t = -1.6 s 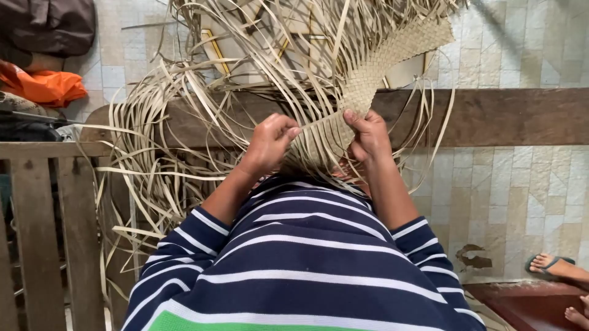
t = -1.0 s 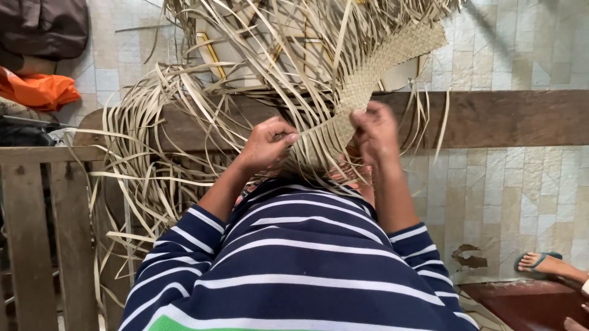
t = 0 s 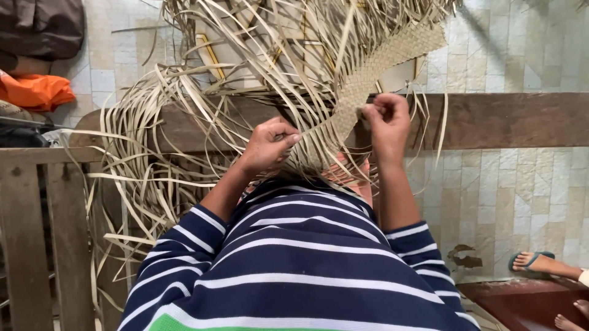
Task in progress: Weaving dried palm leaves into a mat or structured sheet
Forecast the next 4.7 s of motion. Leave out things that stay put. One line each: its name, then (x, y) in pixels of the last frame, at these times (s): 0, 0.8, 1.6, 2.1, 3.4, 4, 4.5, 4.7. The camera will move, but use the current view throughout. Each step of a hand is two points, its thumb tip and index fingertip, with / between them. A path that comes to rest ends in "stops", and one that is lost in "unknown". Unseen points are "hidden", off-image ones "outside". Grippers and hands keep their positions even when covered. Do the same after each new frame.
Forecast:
right hand: (363, 109)/(376, 102) (332, 112)/(343, 111) (326, 117)/(330, 114) (345, 129)/(343, 139) (315, 134)/(319, 128) (312, 163)/(321, 166) (322, 151)/(326, 147) (311, 148)/(317, 145)

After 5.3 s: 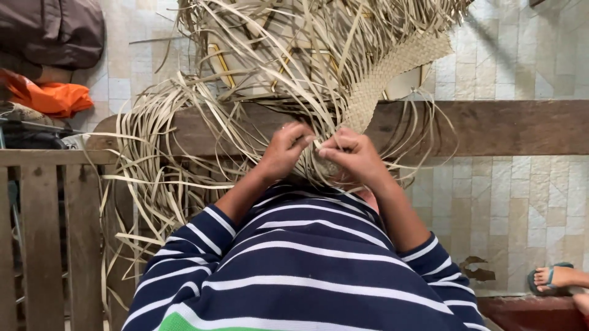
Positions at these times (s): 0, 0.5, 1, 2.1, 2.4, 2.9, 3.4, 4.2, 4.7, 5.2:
left hand: (312, 141)/(313, 140) (316, 143)/(317, 142) (318, 143)/(314, 146) (312, 135)/(316, 134) (313, 135)/(316, 136) (321, 144)/(321, 141) (320, 138)/(317, 135) (327, 141)/(327, 139) (328, 144)/(321, 146) (332, 148)/(324, 148)
right hand: (322, 158)/(321, 153) (326, 126)/(329, 117) (329, 140)/(337, 138) (326, 151)/(332, 151) (324, 153)/(325, 148) (321, 131)/(319, 129) (315, 136)/(319, 129) (325, 160)/(338, 160) (331, 138)/(329, 133) (327, 131)/(332, 129)

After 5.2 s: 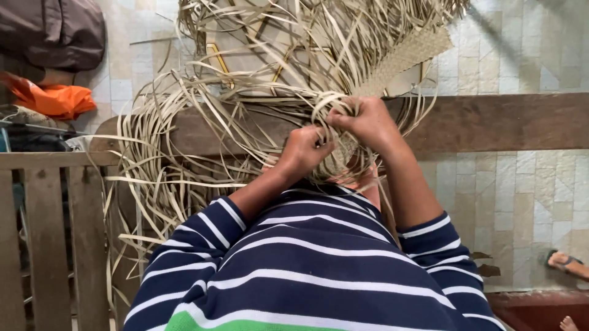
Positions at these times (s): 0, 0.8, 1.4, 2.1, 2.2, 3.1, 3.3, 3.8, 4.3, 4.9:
woven palm leaf strip with loose strands: (364, 94) (366, 104) (366, 103) (365, 105) (365, 107) (369, 100) (370, 95) (368, 100) (367, 104) (372, 103)
left hand: (333, 145)/(324, 145) (331, 136)/(329, 133) (334, 145)/(334, 138) (333, 145)/(331, 141) (333, 144)/(331, 142) (342, 147)/(337, 142) (339, 144)/(336, 143) (338, 139)/(337, 137) (335, 138)/(336, 143) (341, 151)/(344, 141)
right hand: (327, 128)/(333, 126) (355, 154)/(362, 128) (345, 145)/(348, 143) (343, 163)/(352, 162) (332, 157)/(344, 154) (368, 168)/(379, 160) (342, 135)/(347, 129) (343, 163)/(349, 158) (345, 155)/(358, 148) (353, 144)/(354, 146)

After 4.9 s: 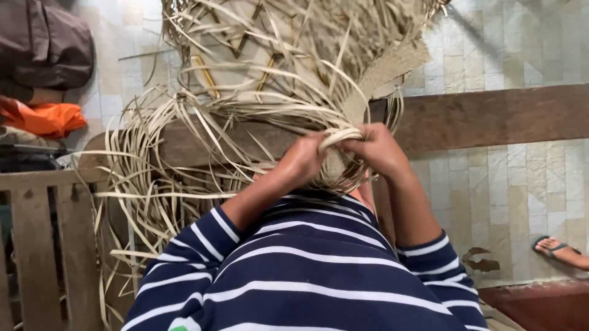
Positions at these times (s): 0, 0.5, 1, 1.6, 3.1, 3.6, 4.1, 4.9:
woven palm leaf strip with loose strands: (354, 105) (354, 100) (360, 94) (355, 104) (352, 92) (347, 104) (347, 94) (341, 94)
left hand: (328, 154)/(330, 144) (325, 141)/(320, 138) (331, 142)/(323, 142) (328, 147)/(328, 138) (322, 138)/(313, 129) (322, 144)/(319, 138) (318, 144)/(321, 139) (313, 128)/(317, 125)
right hand: (339, 147)/(340, 148) (334, 139)/(340, 132) (332, 127)/(334, 99) (337, 164)/(343, 143) (327, 132)/(329, 121) (328, 171)/(341, 142) (336, 156)/(331, 148) (352, 184)/(375, 176)

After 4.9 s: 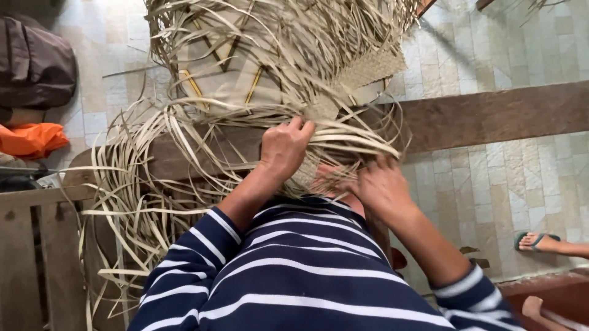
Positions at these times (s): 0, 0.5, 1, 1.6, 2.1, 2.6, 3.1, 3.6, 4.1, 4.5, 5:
woven palm leaf strip with loose strands: (327, 101) (327, 104) (332, 113) (339, 103) (334, 112) (330, 107) (333, 108) (332, 111) (333, 114) (332, 116) (347, 114)
left hand: (302, 134)/(306, 131) (300, 136)/(308, 130) (296, 101)/(294, 92) (327, 136)/(327, 115) (334, 167)/(341, 168) (257, 30)/(244, 27) outside (250, 168)/(240, 167) (277, 147)/(282, 141) (286, 154)/(282, 153) (202, 180)/(200, 177)
right hand: (343, 186)/(364, 178) (344, 211)/(353, 173) (380, 216)/(387, 204) (395, 186)/(378, 176) outside/(581, 235) (348, 158)/(348, 143) (347, 201)/(351, 196) (387, 211)/(390, 214) (340, 137)/(340, 131) (316, 140)/(320, 132) (327, 135)/(334, 128)

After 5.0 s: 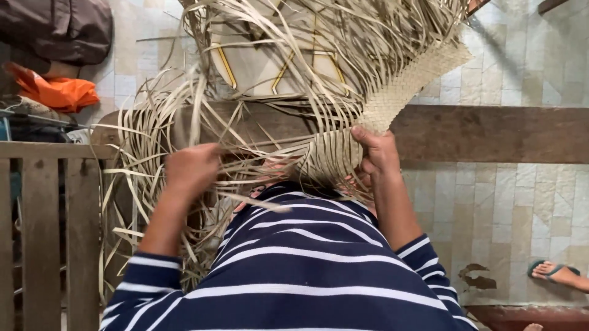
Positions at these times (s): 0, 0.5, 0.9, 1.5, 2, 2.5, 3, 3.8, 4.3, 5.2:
woven palm leaf strip with loose strands: (377, 112) (381, 111) (381, 111) (393, 105) (380, 115) (371, 122) (372, 120) (370, 116) (371, 118) (370, 113)
left hand: (220, 159)/(218, 156) (277, 139)/(273, 112) (361, 114)/(332, 109) (397, 12)/(380, 16) (303, 160)/(307, 128) (292, 163)/(300, 148) (319, 159)/(310, 152) (332, 140)/(332, 131) (334, 135)/(333, 127) (337, 181)/(319, 142)
right hand: (352, 131)/(361, 124) (356, 130)/(365, 125) (351, 133)/(361, 123) (353, 131)/(362, 126) (393, 137)/(401, 132) (322, 193)/(325, 191) (322, 167)/(330, 156) (315, 195)/(324, 186) (317, 202)/(328, 193) (389, 226)/(390, 215)

